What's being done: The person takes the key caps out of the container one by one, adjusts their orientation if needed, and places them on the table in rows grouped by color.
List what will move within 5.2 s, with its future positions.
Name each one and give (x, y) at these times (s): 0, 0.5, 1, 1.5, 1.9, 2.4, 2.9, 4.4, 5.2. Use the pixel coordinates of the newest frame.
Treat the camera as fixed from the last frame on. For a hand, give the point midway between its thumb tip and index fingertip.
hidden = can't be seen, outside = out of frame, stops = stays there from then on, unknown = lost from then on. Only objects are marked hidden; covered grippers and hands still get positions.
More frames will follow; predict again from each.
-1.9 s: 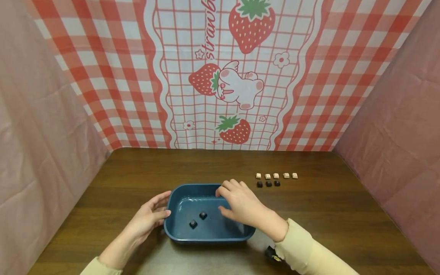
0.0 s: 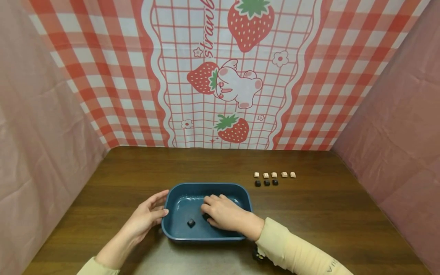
black key cap: (206, 216) (214, 215) (228, 203) (247, 187) (263, 179) (277, 174) (282, 174) (285, 180) hidden
right hand: (209, 216) (217, 215) (231, 205) (250, 188) (265, 179) (280, 176) (285, 175) (287, 180) (273, 179)

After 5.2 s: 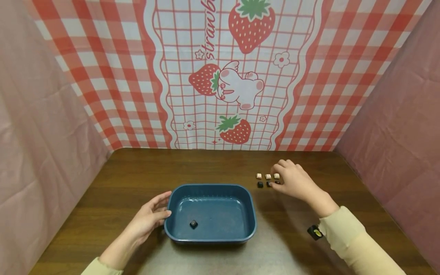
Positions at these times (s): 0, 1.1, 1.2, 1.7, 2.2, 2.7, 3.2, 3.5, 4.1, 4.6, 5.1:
black key cap: (193, 224) (193, 224) (193, 224) (193, 224) (193, 224) (194, 224) (201, 227) (207, 223) (224, 202) (245, 189) (270, 177)
right hand: (275, 180) (231, 197) (227, 199) (208, 214) (201, 220) (200, 228) (205, 228) (210, 223) (227, 203) (248, 190) (272, 179)

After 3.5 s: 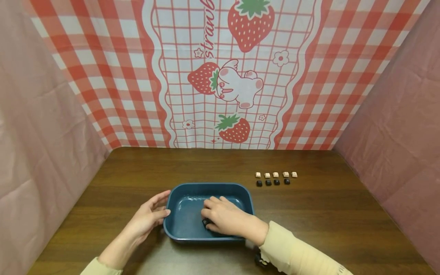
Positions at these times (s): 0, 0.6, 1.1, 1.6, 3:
black key cap: (206, 222) (223, 201) (244, 188) (269, 176) (299, 178)
right hand: (209, 222) (226, 202) (247, 189) (271, 178) (300, 178)

